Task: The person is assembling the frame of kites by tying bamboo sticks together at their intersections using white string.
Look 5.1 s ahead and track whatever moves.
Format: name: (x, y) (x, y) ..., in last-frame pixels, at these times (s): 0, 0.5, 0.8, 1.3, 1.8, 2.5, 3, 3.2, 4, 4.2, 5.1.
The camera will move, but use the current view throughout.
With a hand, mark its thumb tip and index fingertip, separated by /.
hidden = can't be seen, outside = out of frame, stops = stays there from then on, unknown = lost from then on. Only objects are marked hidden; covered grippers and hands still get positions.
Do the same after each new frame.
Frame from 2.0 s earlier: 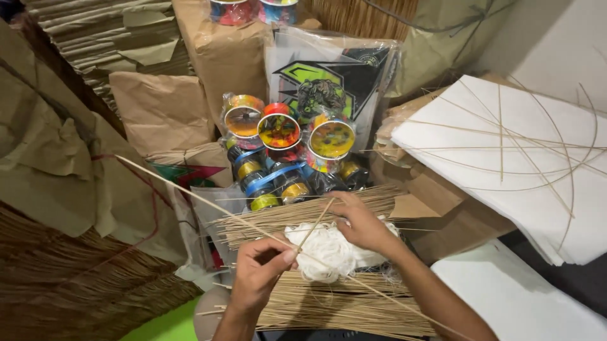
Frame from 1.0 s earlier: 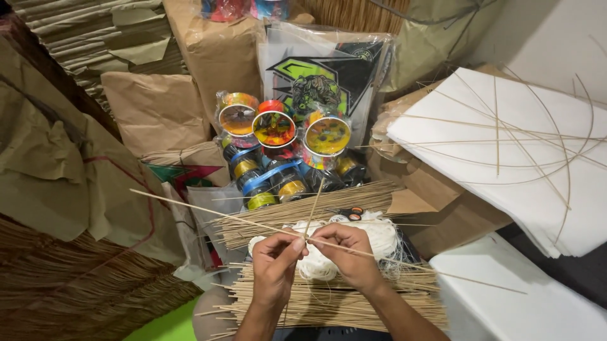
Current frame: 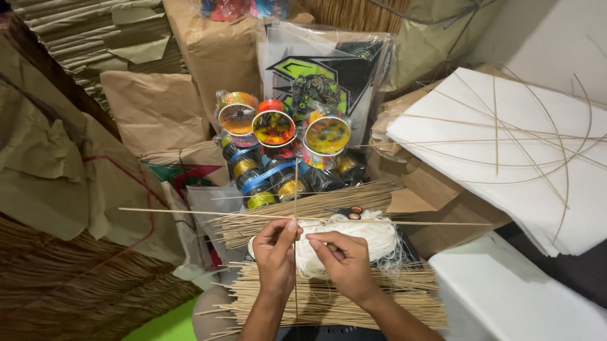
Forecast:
crossed bamboo sticks (kite frame): (296, 219) (298, 219) (309, 223) (316, 221) (322, 219) (341, 212) (398, 167) (413, 167) (452, 213) (427, 227) (375, 241)
left hand: (294, 224)/(297, 224) (297, 225)/(300, 228) (308, 229)/(311, 227) (314, 228)/(320, 226) (321, 224)/(330, 223) (313, 225)/(318, 238) (291, 226)/(291, 233) (276, 220)/(268, 233) (217, 171)/(221, 174) (215, 163)/(213, 164) (350, 245)/(347, 246)
right hand: (312, 242)/(306, 237) (309, 240)/(307, 240) (314, 231)/(313, 215) (317, 224)/(315, 217) (324, 220)/(321, 215) (341, 215)/(338, 209) (398, 169)/(397, 161) (411, 170)/(410, 163) (452, 219)/(448, 212) (431, 229)/(427, 225) (374, 244)/(370, 241)

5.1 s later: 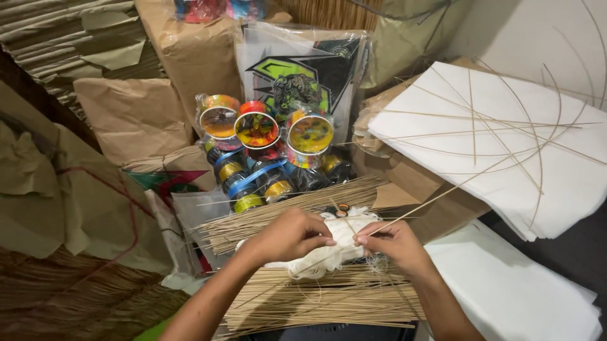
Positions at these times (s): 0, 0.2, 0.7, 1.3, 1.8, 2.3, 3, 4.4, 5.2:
crossed bamboo sticks (kite frame): (360, 238) (345, 254) (338, 266) (362, 228) (344, 209) (336, 210) (328, 219) (325, 222) (325, 223)
left hand: (335, 244)/(332, 246) (335, 234)/(337, 238) (340, 228)/(339, 225) (329, 247)/(335, 256) (326, 243)/(334, 247) (325, 240)/(313, 200) (310, 223)/(311, 220) (310, 225)/(310, 224) (315, 226)/(313, 225)
right hand: (360, 241)/(356, 238) (343, 258)/(341, 256) (337, 268)/(339, 264) (360, 233)/(362, 226) (346, 210)/(344, 204) (338, 213)/(337, 207) (330, 227)/(329, 214) (326, 227)/(325, 217) (326, 229)/(327, 218)

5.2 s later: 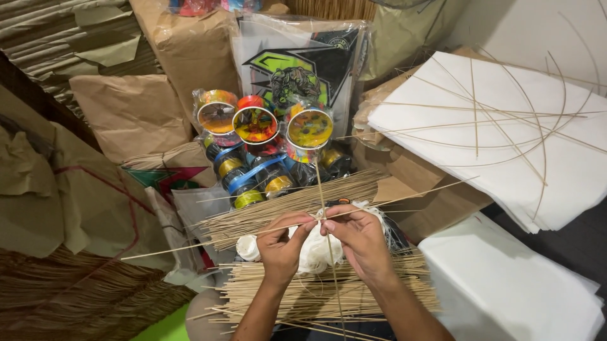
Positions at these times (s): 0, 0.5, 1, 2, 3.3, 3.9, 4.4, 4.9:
crossed bamboo sticks (kite frame): (324, 219) (324, 217) (327, 216) (329, 213) (328, 210) (332, 210) (365, 198) (395, 202)
left hand: (314, 222)/(312, 221) (317, 224)/(312, 198) (320, 225)/(326, 225) (318, 226)/(314, 220) (317, 218)/(316, 211) (321, 228)/(324, 228) (271, 226)/(280, 224) (263, 202)/(270, 203)
right hand: (326, 224)/(326, 214) (326, 223)/(324, 213) (328, 221)/(327, 210) (331, 217)/(331, 208) (329, 212)/(325, 207) (333, 213)/(331, 208) (365, 206)/(365, 196) (395, 209)/(393, 201)

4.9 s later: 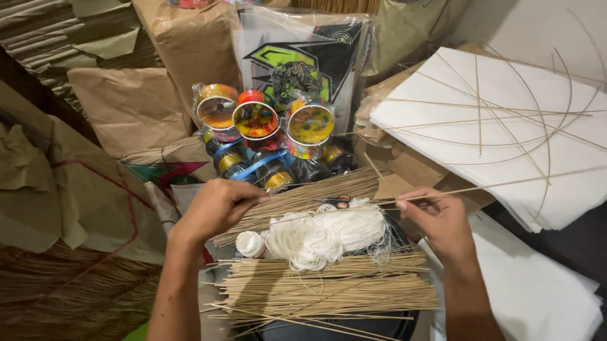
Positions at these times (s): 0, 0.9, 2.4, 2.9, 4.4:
crossed bamboo sticks (kite frame): (398, 201) (457, 189) (356, 229) (362, 239) (393, 185)
left hand: (265, 199)/(272, 200) (216, 184)/(220, 186) (330, 205)/(334, 209) (338, 214)/(339, 216) (295, 209)/(297, 215)
right hand: (399, 208)/(397, 200) (458, 194)/(457, 188) (353, 234)/(350, 227) (363, 242)/(365, 236) (392, 191)/(390, 182)

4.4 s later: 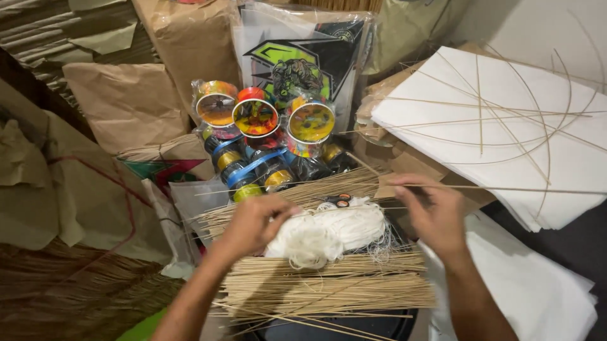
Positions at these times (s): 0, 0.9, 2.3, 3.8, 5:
crossed bamboo sticks (kite frame): (395, 185) (383, 219) (418, 188) (396, 188) (427, 195)
left hand: (296, 208)/(297, 215) (275, 163)/(282, 172) (267, 206)/(271, 220) (312, 247)/(316, 251) (239, 194)/(242, 191)
right hand: (394, 191)/(392, 181) (385, 218)/(381, 212) (421, 190)/(415, 189) (398, 196)/(401, 188) (433, 198)/(435, 190)

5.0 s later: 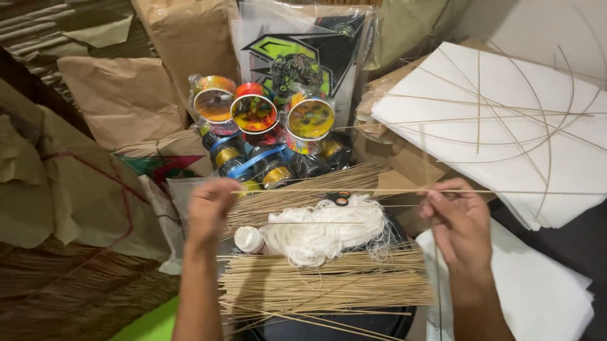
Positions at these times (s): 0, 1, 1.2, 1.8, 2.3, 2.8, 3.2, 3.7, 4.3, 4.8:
crossed bamboo sticks (kite frame): (428, 191) (352, 220) (350, 220) (338, 219) (333, 219) (333, 223) (327, 223) (333, 224) (325, 218) (330, 210)
left hand: (237, 190)/(240, 186) (342, 240)/(351, 220) (331, 232)/(341, 237) (331, 248)/(340, 243) (338, 253)/(332, 234) (337, 237)/(338, 228) (331, 235)/(331, 230) (336, 234)/(337, 234) (326, 223)/(328, 222) (332, 215)/(332, 217)
right hand: (434, 194)/(436, 187) (356, 226)/(359, 219) (353, 225)/(355, 220) (340, 221)/(343, 216) (338, 218)/(339, 215) (337, 224)/(337, 220) (343, 247)/(347, 258) (346, 225)/(342, 223) (333, 218)/(332, 215) (338, 211)/(339, 209)

